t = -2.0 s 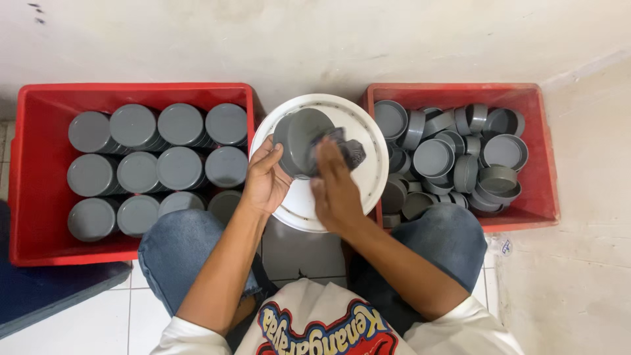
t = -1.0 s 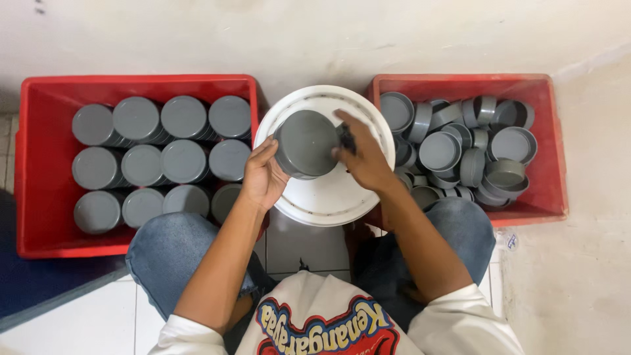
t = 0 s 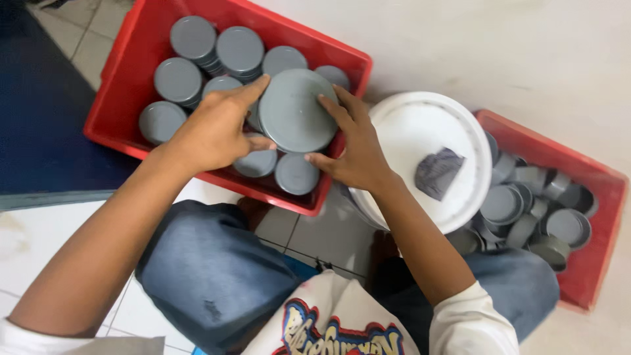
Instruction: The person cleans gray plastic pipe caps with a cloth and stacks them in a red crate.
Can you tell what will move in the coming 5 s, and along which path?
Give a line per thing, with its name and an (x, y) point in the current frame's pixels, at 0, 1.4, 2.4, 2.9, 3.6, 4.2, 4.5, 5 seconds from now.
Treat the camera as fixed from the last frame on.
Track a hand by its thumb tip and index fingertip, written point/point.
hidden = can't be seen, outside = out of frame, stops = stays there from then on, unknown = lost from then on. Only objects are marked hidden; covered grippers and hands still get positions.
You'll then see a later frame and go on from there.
gray plastic pipe cap: (298, 110) (240, 100) (226, 91) (224, 101) stops
left hand: (270, 151)/(265, 83) (210, 110)/(192, 79) (229, 102)/(216, 78) (212, 113)/(195, 98) (208, 112)/(199, 103) (332, 99)/(332, 61) (475, 166)/(498, 121) (536, 203)/(538, 180)
right hand: (307, 157)/(320, 95) (231, 108)/(226, 80) (376, 126)/(385, 98) (268, 125)/(262, 110) (243, 116)/(236, 95) (381, 120)/(382, 88) (494, 166)/(508, 135) (529, 194)/(535, 182)

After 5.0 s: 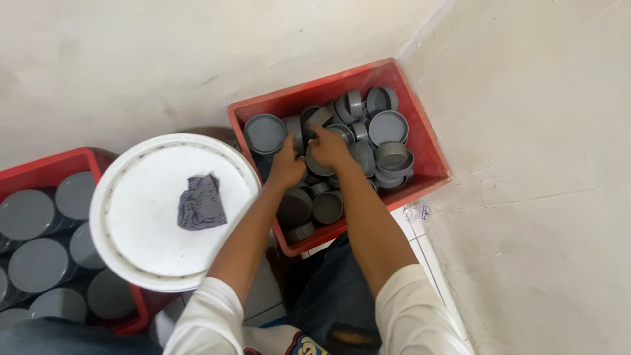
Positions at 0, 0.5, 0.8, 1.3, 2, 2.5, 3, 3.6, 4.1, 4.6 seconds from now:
dark patterned cloth: (201, 203) (201, 203) (201, 203) (201, 203) (201, 203) (203, 181) (169, 229) (182, 214) (174, 213) (157, 209)
gray plastic pipe cap: (293, 131) (293, 131) (295, 131) (291, 138) (171, 197) (163, 218) (176, 218) (175, 219) (175, 218) (181, 217)
left hand: (300, 155)/(292, 133) (289, 125)/(280, 131) (286, 121)/(283, 128) (297, 154)/(275, 123) (188, 232)/(111, 196) (178, 256)/(103, 221) (182, 265)/(111, 210) (176, 265)/(112, 214) (176, 261)/(115, 212) (178, 260)/(120, 212)
right hand: (310, 142)/(311, 127) (302, 139)/(305, 129) (306, 137)/(305, 132) (292, 137)/(293, 135) (196, 175)/(190, 169) (209, 163)/(214, 158) (190, 231)/(176, 232) (191, 216)/(187, 211) (180, 220)/(175, 217) (173, 225)/(160, 219)

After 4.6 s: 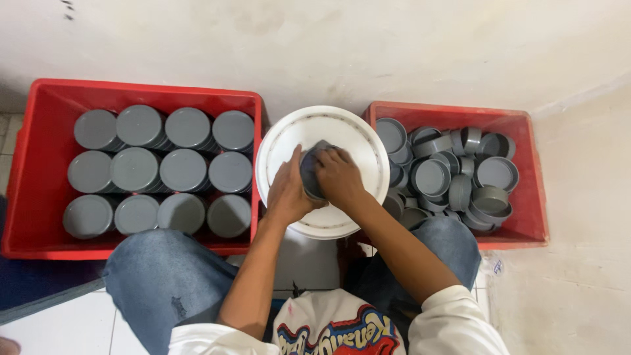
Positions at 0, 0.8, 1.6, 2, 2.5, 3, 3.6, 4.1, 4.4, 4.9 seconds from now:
dark patterned cloth: (317, 158) (332, 182) (316, 167) (330, 185) (334, 171) (382, 148) (351, 129) (352, 144) (332, 181) (327, 189)
gray plastic pipe cap: (322, 173) (327, 171) (329, 172) (327, 171) (327, 173) (331, 166) (338, 163) (342, 162) (332, 158) (318, 144)
left hand: (323, 205)/(297, 149) (327, 205)/(301, 148) (323, 206)/(301, 149) (327, 204)/(302, 148) (327, 206)/(302, 149) (339, 198)/(339, 187) (333, 172)/(338, 182) (338, 165)/(343, 174) (327, 161)/(334, 166) (322, 168)/(327, 172)
right hand: (326, 176)/(317, 167) (338, 195)/(335, 193) (319, 196)/(310, 194) (340, 200)/(340, 206) (342, 190)/(340, 191) (391, 145)/(390, 138) (366, 157)/(350, 137) (360, 159)/(347, 135) (335, 179)/(327, 164) (335, 194)/(319, 179)

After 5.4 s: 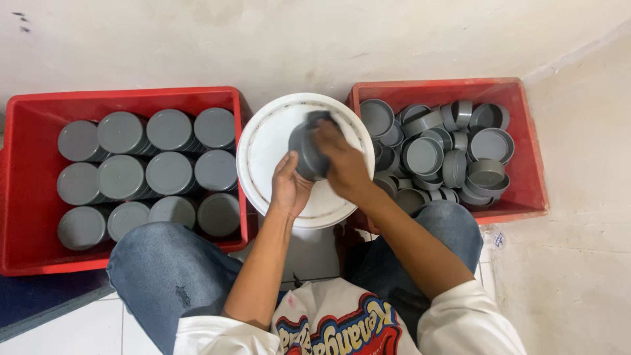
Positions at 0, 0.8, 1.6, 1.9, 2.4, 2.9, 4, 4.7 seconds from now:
dark patterned cloth: (319, 126) (321, 140) (335, 153) stops
gray plastic pipe cap: (310, 150) (286, 152) (245, 164) (164, 183) (53, 216) (74, 223) (79, 221) (109, 216)
left hand: (296, 148)/(307, 145) (259, 154)/(274, 148) (233, 171)/(230, 136) (177, 208)/(157, 147) (73, 247)/(36, 202) (79, 253)/(53, 221) (90, 233)/(66, 207) (267, 152)/(272, 99)
right hand: (332, 155)/(314, 135) (333, 167)/(314, 149) (267, 196)/(275, 131) (211, 209)/(201, 138) (126, 230)/(93, 180) (119, 240)/(100, 205) (126, 229)/(120, 205) (287, 135)/(286, 102)

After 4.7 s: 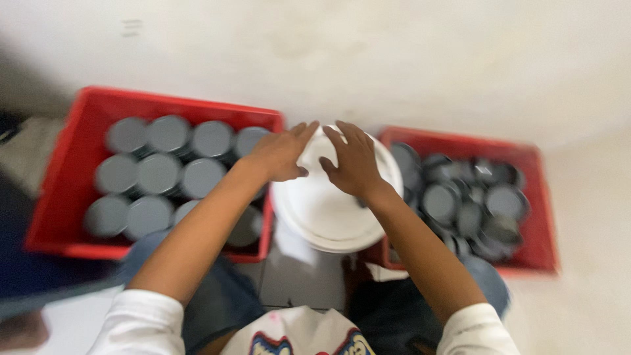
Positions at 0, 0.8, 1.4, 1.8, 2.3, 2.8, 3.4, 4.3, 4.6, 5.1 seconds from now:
dark patterned cloth: (362, 201) (362, 201) (362, 201) (362, 201) (362, 201) (362, 201) (362, 201) (362, 201) (362, 201) (348, 186)
gray plastic pipe cap: (507, 204) (507, 204) (507, 204) (507, 204) (499, 200) (499, 200) (482, 203) (443, 161) (351, 165) (311, 194)
left hand: (304, 174)/(315, 125) (465, 197)/(469, 168) (428, 212)/(418, 199) (466, 217)/(455, 211) (461, 208)/(455, 204) (482, 198)/(474, 187) (483, 214)/(472, 190) (425, 151)/(417, 138) (327, 167)/(322, 169) (288, 194)/(283, 192)
right hand: (323, 160)/(325, 130) (485, 201)/(493, 185) (449, 222)/(448, 221) (503, 226)/(502, 224) (513, 211)/(515, 207) (499, 221)/(521, 206) (488, 215)/(491, 214) (470, 171)/(472, 172) (382, 171)/(387, 160) (367, 177)/(369, 174)

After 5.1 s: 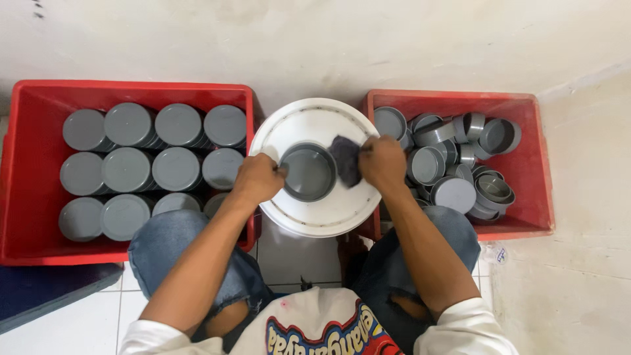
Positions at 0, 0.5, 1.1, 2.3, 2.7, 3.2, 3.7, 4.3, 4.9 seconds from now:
dark patterned cloth: (346, 160) (306, 170) (316, 181) (299, 186) (378, 135) (324, 138) (310, 189) (297, 126) (299, 149)
gray plastic pipe cap: (307, 172) (311, 170) (309, 168) (317, 167) (318, 165) (322, 168) (301, 140) (323, 149) (304, 149)
left hand: (281, 173)/(277, 171) (300, 206)/(297, 135) (304, 202)/(299, 152) (300, 199)/(297, 142) (331, 200)/(330, 186) (317, 177)/(314, 191) (298, 142)/(304, 144) (295, 145)/(301, 147) (277, 143)/(287, 141)
right hand: (366, 150)/(368, 148) (303, 199)/(300, 184) (310, 192)/(322, 192) (300, 188)/(300, 193) (385, 142)/(386, 124) (345, 154)/(331, 135) (321, 193)/(303, 187) (293, 200)/(288, 149) (293, 203)/(299, 157)

